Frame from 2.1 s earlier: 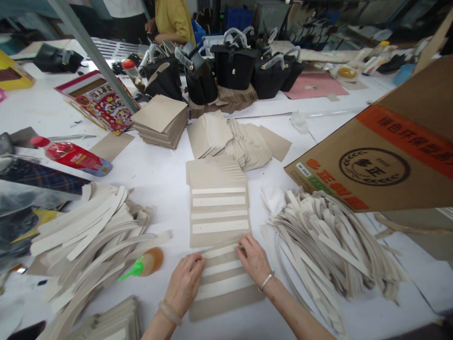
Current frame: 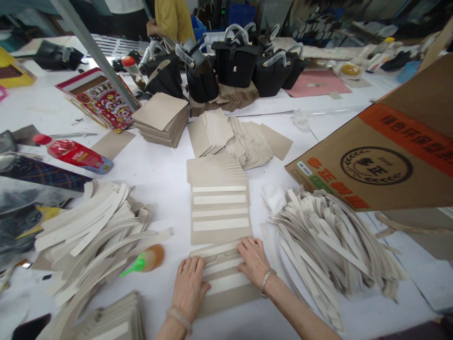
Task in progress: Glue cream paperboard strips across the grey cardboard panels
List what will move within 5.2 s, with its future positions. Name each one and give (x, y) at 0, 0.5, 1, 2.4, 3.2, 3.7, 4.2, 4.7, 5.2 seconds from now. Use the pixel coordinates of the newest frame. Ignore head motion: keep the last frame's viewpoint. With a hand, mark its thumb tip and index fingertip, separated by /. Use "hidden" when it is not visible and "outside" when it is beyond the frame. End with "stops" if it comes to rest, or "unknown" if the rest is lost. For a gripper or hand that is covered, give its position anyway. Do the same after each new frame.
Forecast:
stack of grey panels with cream strips: (224, 280) (226, 281) (223, 270) (220, 226) (220, 207) (220, 202) (220, 223) stops
left hand: (204, 282)/(206, 271) (205, 285)/(208, 280) (202, 272)/(203, 261) (202, 224)/(205, 211) (203, 207)/(205, 199) (204, 199)/(206, 193) (200, 231)/(201, 223) (200, 229)/(193, 212) (202, 227)/(193, 208)
right hand: (239, 266)/(239, 254) (240, 266)/(238, 259) (242, 254)/(236, 246) (235, 218)/(232, 210) (234, 202)/(234, 196) (234, 194)/(233, 190) (244, 225)/(238, 210) (245, 226)/(250, 202) (242, 226)/(248, 202)

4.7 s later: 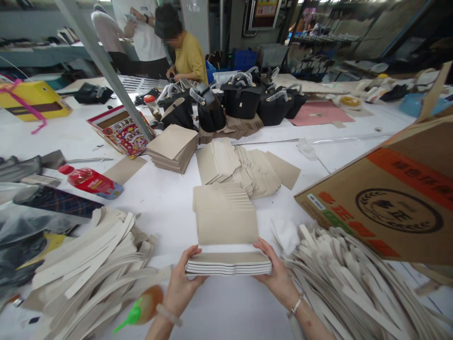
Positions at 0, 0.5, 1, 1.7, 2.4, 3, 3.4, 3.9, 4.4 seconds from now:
stack of grey panels with cream strips: (229, 264) (228, 263) (229, 260) (229, 261) (216, 264) (217, 263) (222, 262) (225, 265) (226, 263)
plain grey cardboard panel: hidden hidden hidden hidden hidden (205, 251) (210, 248) (216, 245) (221, 241)
left hand: (204, 272)/(197, 249) (207, 270)/(198, 245) (206, 266)/(202, 250) (204, 268)/(201, 251) (203, 267)/(199, 248) (203, 268)/(195, 242) (202, 267)/(189, 241) (201, 267)/(189, 242) (200, 268)/(196, 255)
right hand: (254, 271)/(259, 240) (251, 271)/(256, 240) (250, 268)/(250, 244) (258, 272)/(255, 247) (202, 257)/(205, 258) (200, 247)/(204, 255) (216, 247)/(212, 252) (228, 250)/(222, 242) (245, 248)/(238, 243)

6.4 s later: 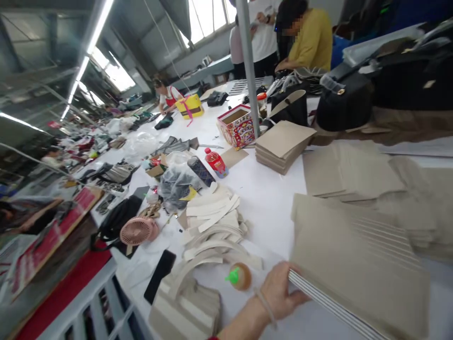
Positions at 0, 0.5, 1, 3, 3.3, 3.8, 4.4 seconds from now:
stack of grey panels with cream strips: (336, 310) outside outside hidden hidden hidden (211, 334)
plain grey cardboard panel: hidden outside outside outside (353, 325) (354, 303) outside
left hand: (315, 302)/(306, 276) outside outside (284, 320)/(290, 293) (322, 297)/(324, 267) (343, 293)/(333, 255) outside

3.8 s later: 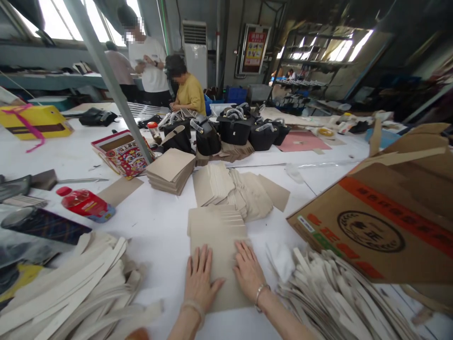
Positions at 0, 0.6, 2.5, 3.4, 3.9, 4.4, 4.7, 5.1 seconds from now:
plain grey cardboard panel: (224, 280) outside outside outside outside outside outside outside
left hand: (220, 278)/(211, 251) outside outside outside outside outside outside outside
right hand: (239, 269)/(233, 260) outside outside outside outside outside outside outside

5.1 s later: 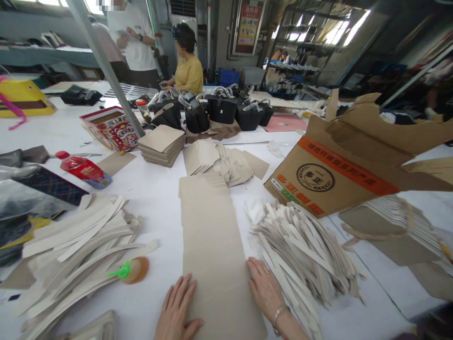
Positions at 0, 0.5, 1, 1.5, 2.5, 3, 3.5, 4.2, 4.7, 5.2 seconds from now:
plain grey cardboard panel: (224, 314) (224, 316) (221, 323) (221, 328) (220, 338) stops
left hand: (194, 317)/(196, 284) (194, 312)/(194, 279) (191, 315)/(195, 280) (193, 315)/(197, 282) (186, 336)/(185, 311) unknown
right hand: (256, 281)/(248, 264) (255, 281)/(252, 278) (255, 293)/(254, 295) (257, 309)/(250, 286) (255, 324)/(250, 302) unknown

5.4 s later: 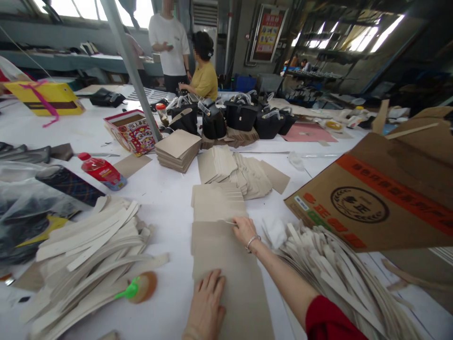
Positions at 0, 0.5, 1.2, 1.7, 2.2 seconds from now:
plain grey cardboard panel: (219, 242) (232, 213) outside outside outside
left hand: (220, 306)/(225, 278) (218, 305)/(223, 283) outside outside outside
right hand: (234, 226)/(233, 226) (257, 239)/(257, 238) outside outside outside

